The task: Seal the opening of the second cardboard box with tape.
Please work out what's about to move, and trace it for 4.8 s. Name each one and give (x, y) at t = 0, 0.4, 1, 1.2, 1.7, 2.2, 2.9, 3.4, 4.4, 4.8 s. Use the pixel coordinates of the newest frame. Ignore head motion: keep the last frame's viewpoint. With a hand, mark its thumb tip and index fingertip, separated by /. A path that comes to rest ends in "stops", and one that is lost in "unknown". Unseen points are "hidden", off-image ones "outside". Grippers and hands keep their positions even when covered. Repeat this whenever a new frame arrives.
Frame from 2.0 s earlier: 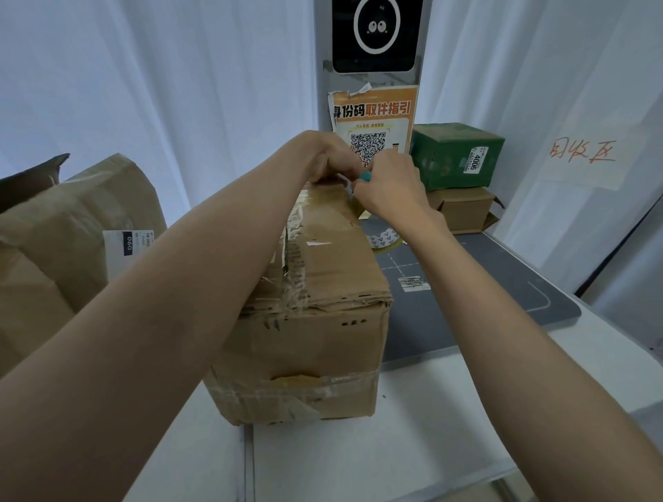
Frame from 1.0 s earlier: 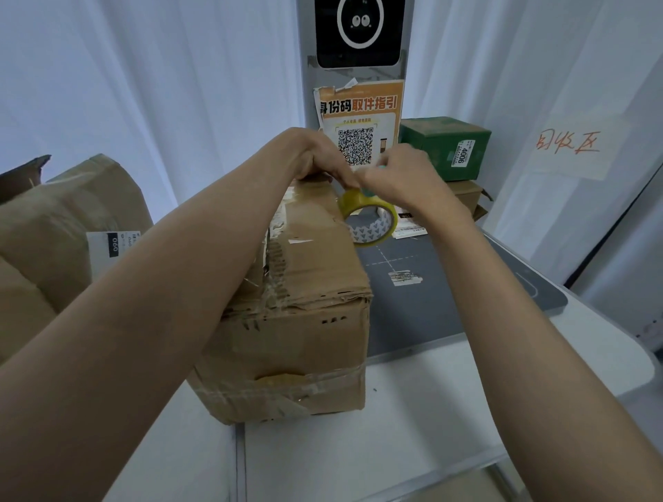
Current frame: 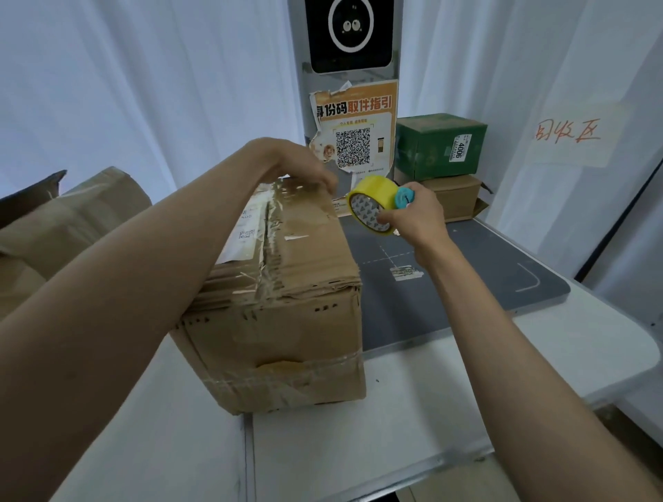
yellow tape roll: (374, 204) (376, 166) (340, 164) (321, 167) (315, 158) (305, 166) (297, 174) (311, 177) (377, 147) (388, 300)
small teal box cutter: (404, 197) (410, 179) (380, 177) (368, 177) (362, 169) (356, 173) (351, 179) (364, 173) (419, 172) (420, 283)
left hand: (333, 193)/(323, 198) (348, 146)/(355, 162) (338, 122)/(338, 113) (324, 118)/(334, 118) (313, 126)/(317, 115) (288, 149)/(290, 120) (281, 154)/(282, 137) (288, 146)/(301, 122) (354, 139)/(320, 137) (343, 138)/(320, 160)
right hand: (375, 216)/(390, 201) (380, 189)/(388, 183) (346, 183)/(356, 167) (331, 188)/(343, 173) (324, 175)/(340, 157) (321, 175)/(338, 155) (314, 183)/(334, 161) (332, 178)/(343, 172) (381, 172)/(394, 162) (393, 254)/(405, 263)

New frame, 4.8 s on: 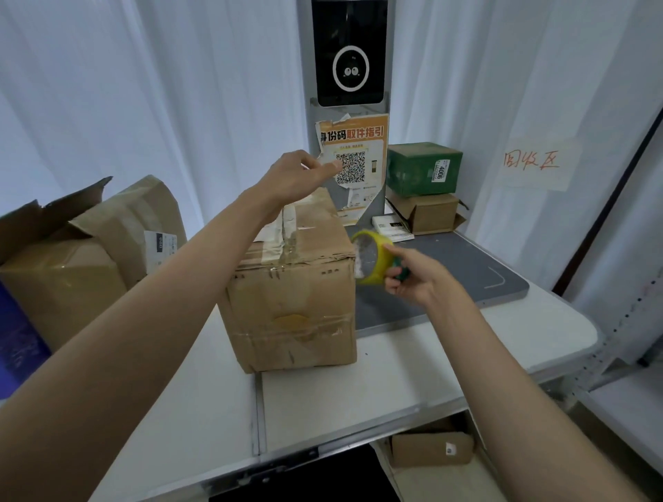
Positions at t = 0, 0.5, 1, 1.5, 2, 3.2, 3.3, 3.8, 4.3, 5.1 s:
worn taped cardboard box with white label: (291, 277) (291, 277) (291, 277) (300, 277) (302, 280) (263, 285) (256, 287) (253, 287) (276, 290) (341, 280)
yellow tape roll: (371, 258) (375, 283) (361, 277) stops
small teal box cutter: (401, 270) (411, 279) (420, 286) stops
left hand: (343, 156)/(325, 171) (318, 171)/(306, 184) (276, 177)/(270, 175) (299, 206)/(268, 196) (301, 175)/(273, 188) (268, 187)/(244, 198) (256, 188)/(236, 202) (244, 191)/(230, 210) (264, 192)/(239, 199) (265, 209)/(276, 227)
right hand: (381, 249)/(390, 255) (399, 268)/(405, 276) (398, 251)/(404, 245) (282, 189)/(303, 194) (305, 169)/(310, 177) (309, 163)/(293, 191) (298, 165)/(292, 193) (323, 228)/(309, 246) (276, 160)/(282, 176) (341, 177)/(340, 194)

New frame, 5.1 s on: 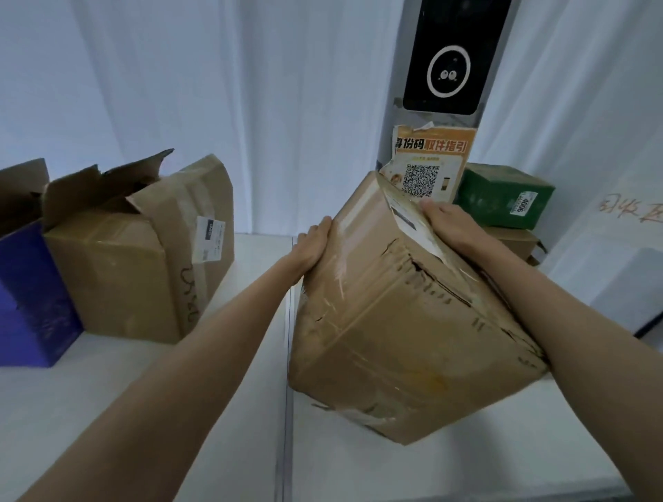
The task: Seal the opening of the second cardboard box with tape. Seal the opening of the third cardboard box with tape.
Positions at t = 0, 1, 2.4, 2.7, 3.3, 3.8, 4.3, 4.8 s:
worn taped cardboard box with white label: (402, 316) (336, 303) (358, 258) (352, 235) stops
plain brown cardboard box with loose flaps: (145, 254) (145, 254) (145, 254) (145, 254) (128, 274) (163, 283) (244, 341) (241, 340)
left hand: (327, 214)/(330, 234) (286, 220)/(296, 237) (326, 277)/(306, 226) (329, 244)/(303, 224) (113, 167)/(114, 141) (129, 223)/(132, 172) (226, 273)/(220, 244) (214, 310)/(204, 245)
right hand: (421, 195)/(411, 212) (412, 224)/(391, 237) (382, 213)/(383, 222) (381, 200)/(389, 195) (118, 212)/(182, 183) (218, 225)/(222, 203) (315, 254)/(301, 229) (328, 255)/(308, 228)

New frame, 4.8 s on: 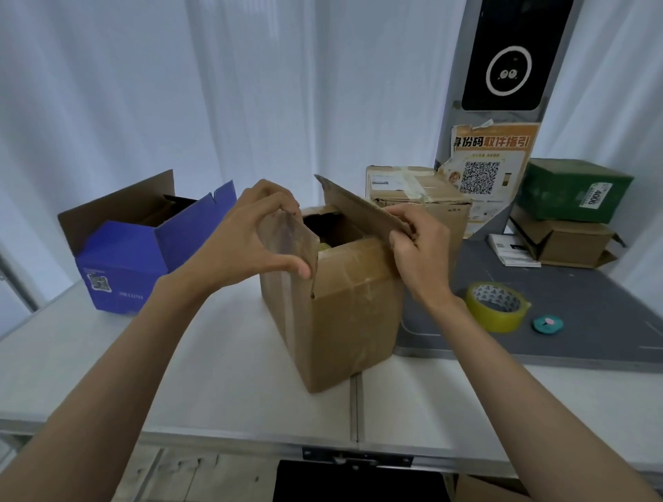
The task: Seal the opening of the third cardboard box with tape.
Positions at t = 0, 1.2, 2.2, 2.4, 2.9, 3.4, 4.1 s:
yellow tape roll: (496, 306) (496, 306) (496, 306) (496, 306) (477, 303) (442, 242) (445, 220)
plain brown cardboard box with loose flaps: (331, 290) (306, 282) (307, 290) (305, 293) (282, 297) (292, 292) (290, 291)
left hand: (314, 264)/(304, 220) (315, 225)/(306, 231) (336, 249)/(330, 225) (333, 250)/(328, 225) (345, 237)/(306, 236) (362, 217)/(341, 200) (445, 253)/(427, 190)
right hand: (395, 233)/(379, 212) (357, 217)/(352, 210) (366, 215)/(343, 234) (404, 228)/(391, 252) (476, 304)/(475, 303) (448, 272)/(448, 258) (440, 256)/(455, 251)

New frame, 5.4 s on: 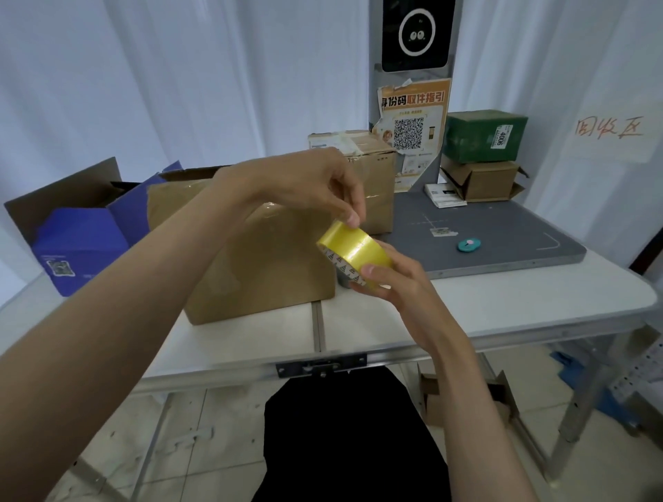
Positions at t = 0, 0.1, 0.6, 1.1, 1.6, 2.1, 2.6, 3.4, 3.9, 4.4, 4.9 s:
yellow tape roll: (353, 255) (351, 257) (386, 254) (399, 223) (396, 229) (410, 228) (404, 239) (407, 237) (405, 236) stops
small teal box cutter: (468, 244) (468, 244) (468, 244) (468, 244) (468, 244) (468, 244) (468, 244) (462, 241) (416, 199) (426, 195) (415, 203)
left hand: (361, 223)/(363, 220) (361, 223)/(360, 220) (378, 176)/(377, 178) (401, 162)/(395, 163) (386, 174)/(385, 169) (389, 187)/(393, 182) (408, 218)/(396, 181) (415, 223)/(396, 180) (413, 213)/(392, 182) (414, 222)/(391, 181) (416, 226)/(390, 177)
right hand: (360, 267)/(350, 245) (362, 264)/(347, 249) (384, 248)/(369, 259) (384, 228)/(382, 221) (390, 220)/(381, 232) (398, 218)/(393, 228) (410, 218)/(394, 232) (462, 239)/(461, 234) (412, 203)/(417, 197) (426, 196)/(417, 186) (412, 211)/(406, 202)

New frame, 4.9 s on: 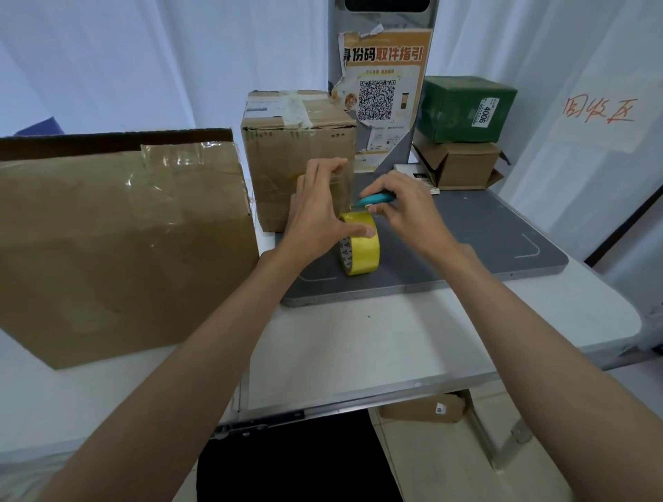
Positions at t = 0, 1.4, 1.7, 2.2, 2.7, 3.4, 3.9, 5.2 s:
small teal box cutter: (377, 199) (381, 200) (391, 204) (395, 244) hidden hidden hidden hidden
left hand: (376, 231)/(346, 163) (379, 242)/(349, 163) (381, 244)/(349, 162) (381, 244)/(349, 162) (349, 193)/(345, 166) (335, 182)/(330, 173) (330, 180)/(329, 174) (371, 217)/(354, 133)
right hand: (373, 209)/(366, 197) (375, 211)/(367, 200) (388, 214)/(377, 204) (394, 244)/(391, 237) (353, 224)/(357, 198) (355, 215)/(357, 215) (357, 216)/(355, 216) (365, 223)/(356, 216)

